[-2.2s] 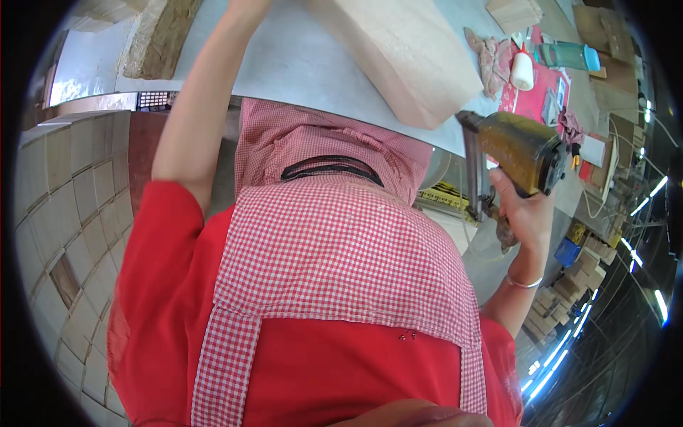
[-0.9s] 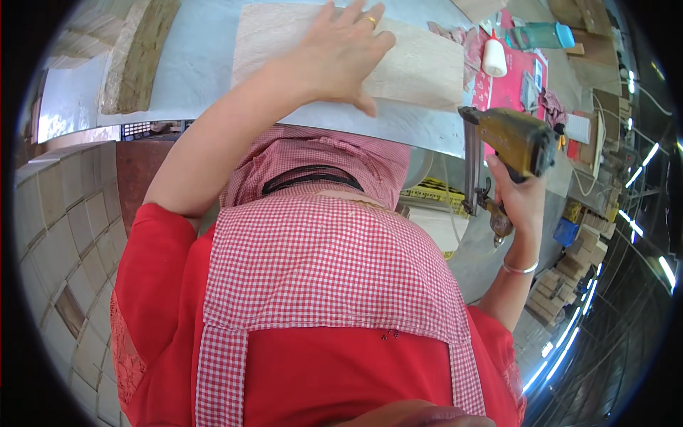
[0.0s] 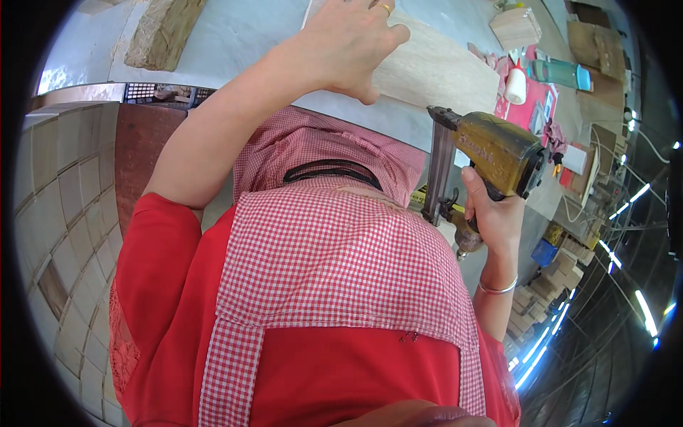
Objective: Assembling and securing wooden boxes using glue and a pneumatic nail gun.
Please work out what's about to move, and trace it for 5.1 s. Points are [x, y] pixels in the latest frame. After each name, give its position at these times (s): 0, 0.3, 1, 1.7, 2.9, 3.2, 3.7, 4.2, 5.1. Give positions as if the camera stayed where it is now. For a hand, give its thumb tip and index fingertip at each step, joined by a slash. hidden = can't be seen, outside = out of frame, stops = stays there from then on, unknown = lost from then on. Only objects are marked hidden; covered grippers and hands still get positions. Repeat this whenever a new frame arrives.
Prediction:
open wooden box: [411, 59] [416, 55] [406, 44] [395, 45] [375, 52] [392, 38] [404, 39] outside outside
yellow pneumatic nail gun: [491, 158] [489, 153] [491, 127] [459, 116] [461, 52] [509, 56] [527, 145] [511, 143] [540, 165]
left hand: [377, 67]/[394, 22] [366, 90]/[389, 33] [343, 81]/[374, 3] [349, 81]/[380, 8] [352, 90]/outside [355, 87]/outside [281, 67]/[283, 53] [243, 92]/[285, 98] [254, 4]/outside
right hand: [463, 171]/[472, 163] [462, 168]/[473, 158] [459, 153]/[472, 140] [429, 142]/[441, 132] [435, 91]/[451, 62] [479, 85]/[491, 74] [507, 172]/[522, 162] [500, 150]/[514, 150] [367, 17]/[366, 1]

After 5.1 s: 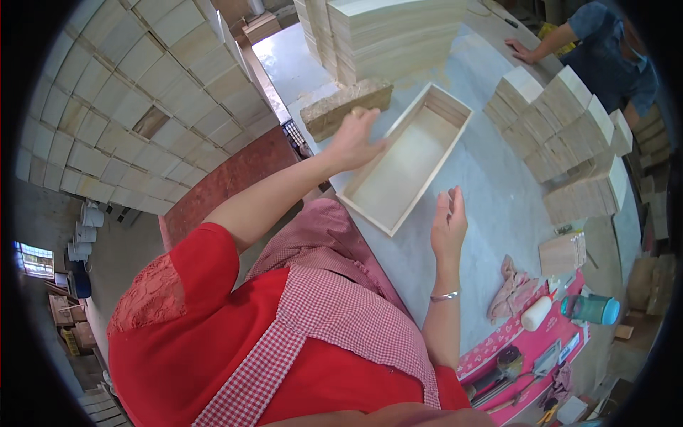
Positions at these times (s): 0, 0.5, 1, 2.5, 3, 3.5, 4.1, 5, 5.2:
open wooden box: [407, 159] [428, 163] [251, 152] hidden hidden hidden hidden hidden hidden
long wooden plank: hidden hidden hidden hidden hidden hidden [433, 5] outside [454, 15]
short wooden end piece: hidden hidden hidden hidden hidden hidden [567, 270] [482, 298] [472, 299]
left hand: [387, 151]/[383, 131] [371, 244]/[386, 219] [278, 215]/[276, 210] unknown
right hand: [440, 204]/[451, 195] [430, 197]/[438, 184] [373, 215]/[387, 186] [370, 206]/[381, 191] [381, 226]/[390, 211] [484, 274]/[502, 272] [553, 253]/[568, 275] [460, 290]/[504, 297] [456, 286]/[497, 291]

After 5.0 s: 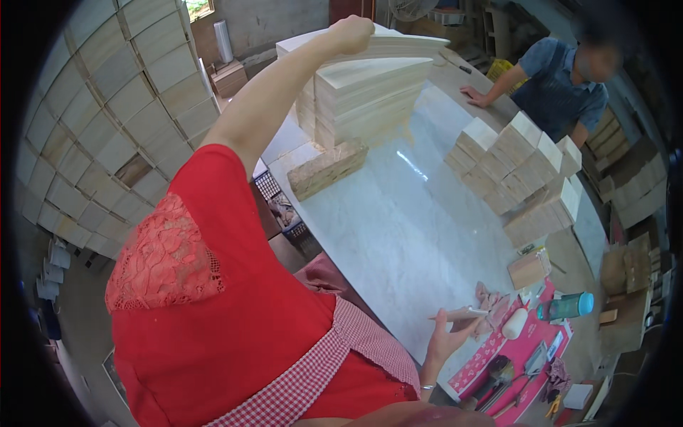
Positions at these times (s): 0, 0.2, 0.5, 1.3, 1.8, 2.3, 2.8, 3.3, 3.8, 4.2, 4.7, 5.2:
long wooden plank: [390, 44] [421, 79] [353, 205] [364, 225] [368, 225] [371, 226] [375, 226] [375, 225] [378, 225] [378, 227] [385, 230] [384, 230]
short wooden end piece: [461, 316] [453, 319] [440, 313] [414, 283] [406, 273] [404, 272] [403, 272] [402, 272] [407, 272] [409, 272] [415, 273] [403, 274]
left hand: [368, 39]/[366, 37] [370, 77]/[378, 69] [318, 204]/[338, 192] [383, 280]/[420, 253] unknown
right hand: [440, 313]/[480, 311] [436, 311]/[473, 307] [425, 313]/[462, 305] [393, 296]/[431, 267] [384, 284]/[420, 257] [382, 285]/[419, 256] [382, 285]/[419, 256] [382, 285]/[419, 255] [380, 286]/[426, 260] [371, 305]/[407, 279] [378, 315]/[405, 292] [514, 323]/[519, 322]

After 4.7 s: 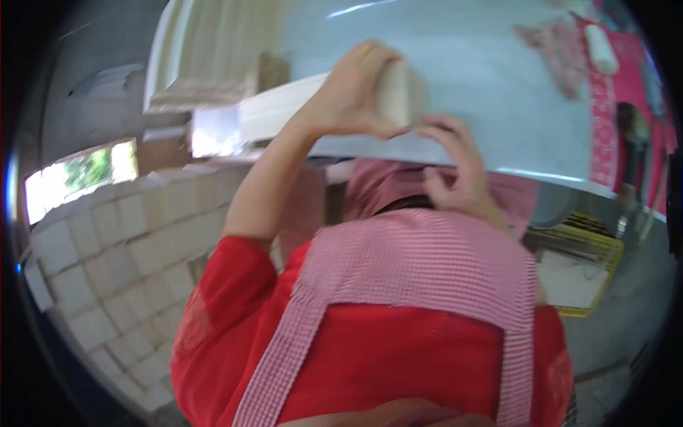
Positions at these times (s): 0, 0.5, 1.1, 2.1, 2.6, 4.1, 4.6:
short wooden end piece: [417, 92] [410, 105] [412, 97] [408, 97] [413, 97] [408, 96] [406, 101]
right hand: [431, 170]/[426, 122] [588, 50]/[592, 44] [488, 87]/[496, 76] [390, 133]/[411, 74] [403, 146]/[427, 88] [390, 171]/[412, 97] [385, 145]/[399, 76]

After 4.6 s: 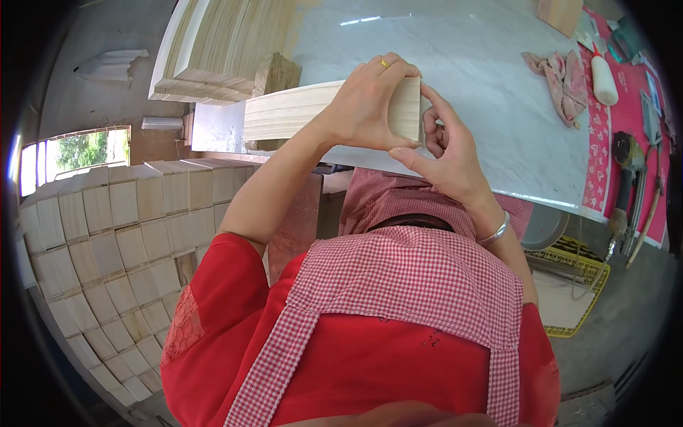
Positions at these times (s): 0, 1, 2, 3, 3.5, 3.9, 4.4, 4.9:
yellow pneumatic nail gun: [626, 171] [626, 171] [628, 159] [526, 111] [518, 104] [514, 99] [499, 44] [496, 46]
long wooden plank: [329, 110] [330, 108] [329, 104] [343, 95] [339, 100] [332, 104] stops
short wooden end piece: [423, 113] [423, 114] hidden [402, 145] [398, 146] hidden hidden hidden
left hand: [407, 135]/[416, 77] [407, 132]/[417, 73] [418, 129]/[422, 71] [421, 121]/[408, 70] [427, 139]/[422, 78] [432, 135]/[424, 74] stops
right hand: [397, 155]/[418, 87] [421, 148]/[425, 132] [624, 185]/[642, 181] [533, 166]/[536, 117] [523, 159]/[531, 105] [519, 141]/[517, 99] [510, 86]/[508, 56] [508, 88]/[511, 53]

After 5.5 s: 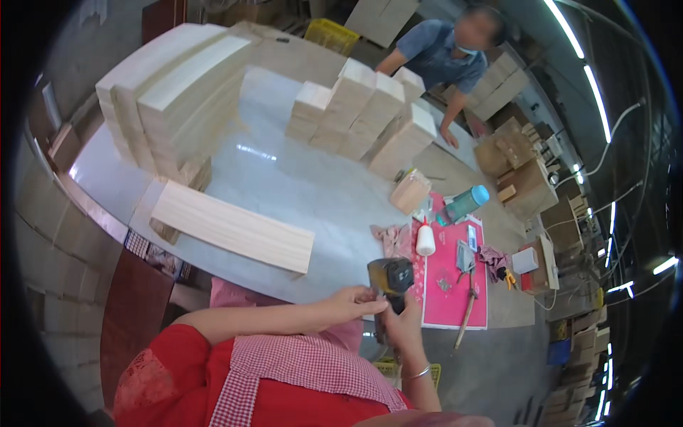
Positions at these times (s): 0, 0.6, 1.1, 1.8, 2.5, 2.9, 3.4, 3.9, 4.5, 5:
yellow pneumatic nail gun: [391, 284] [343, 282] [341, 290] stops
left hand: [383, 305]/[382, 299] [355, 293]/[353, 292] [346, 302]/[346, 296] [346, 308]/[346, 299] [352, 303]/[353, 297] stops
right hand: [381, 299]/[389, 293] [348, 304]/[355, 294] [352, 297]/[351, 298] [351, 305]/[355, 303] [357, 301]/[361, 302] [367, 301]/[370, 299] [360, 303]/[362, 302] stops

